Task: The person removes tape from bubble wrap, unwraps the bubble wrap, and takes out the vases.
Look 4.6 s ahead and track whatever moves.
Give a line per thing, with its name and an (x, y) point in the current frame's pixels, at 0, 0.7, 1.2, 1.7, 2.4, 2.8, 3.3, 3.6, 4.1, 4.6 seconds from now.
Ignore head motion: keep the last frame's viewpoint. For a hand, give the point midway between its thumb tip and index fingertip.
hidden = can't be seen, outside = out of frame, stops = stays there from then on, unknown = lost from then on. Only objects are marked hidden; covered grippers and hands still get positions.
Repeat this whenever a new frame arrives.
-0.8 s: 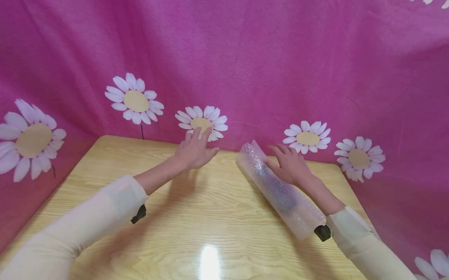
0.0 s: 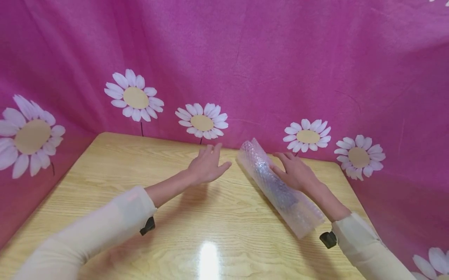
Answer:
left hand: (228, 152) (236, 158) (242, 163) (246, 165) (252, 172) (257, 175) (261, 176) (266, 177) (270, 178) (270, 178)
right hand: (272, 160) (276, 164) (279, 165) (281, 168) (280, 170) (278, 171) (278, 173) stops

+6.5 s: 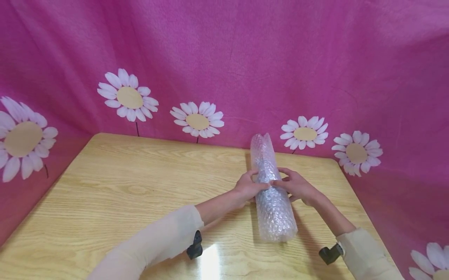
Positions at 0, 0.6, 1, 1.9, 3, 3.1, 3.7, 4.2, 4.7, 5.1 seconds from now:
bubble-wrapped blue vase: (270, 187) (265, 186) (260, 186) (246, 188) (233, 195) (232, 195) (225, 197) (221, 198) stops
left hand: (266, 176) (260, 174) (256, 174) (243, 176) (231, 180) (230, 181) (225, 183) (222, 184) stops
right hand: (274, 174) (268, 173) (264, 173) (252, 174) (240, 179) (240, 179) (233, 182) (230, 183) stops

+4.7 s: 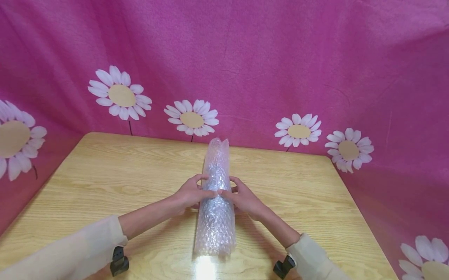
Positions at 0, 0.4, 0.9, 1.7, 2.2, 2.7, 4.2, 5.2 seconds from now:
right hand: (225, 182) (225, 181) (225, 182) (225, 181) (226, 182) (226, 182) (223, 193) (219, 203)

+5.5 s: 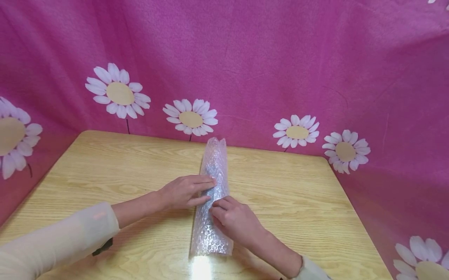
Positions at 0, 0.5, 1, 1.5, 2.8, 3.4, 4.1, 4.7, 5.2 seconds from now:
right hand: (215, 210) (216, 210) (217, 207) (223, 202) (243, 196) (233, 192) (231, 181) (225, 169) (222, 165)

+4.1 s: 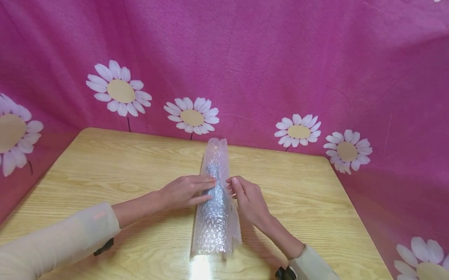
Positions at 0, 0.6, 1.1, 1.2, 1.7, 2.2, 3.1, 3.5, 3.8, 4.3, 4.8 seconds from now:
right hand: (232, 180) (226, 168) (223, 164) (223, 164) (224, 160) (225, 158) (223, 158) (227, 159) stops

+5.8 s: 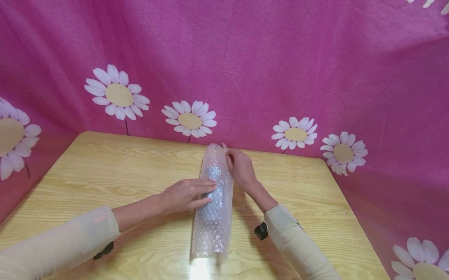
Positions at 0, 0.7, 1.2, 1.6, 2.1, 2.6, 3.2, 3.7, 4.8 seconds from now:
right hand: (229, 155) (235, 162) (242, 169) (246, 171) (251, 173) (250, 171) (231, 172) (223, 179) (221, 185)

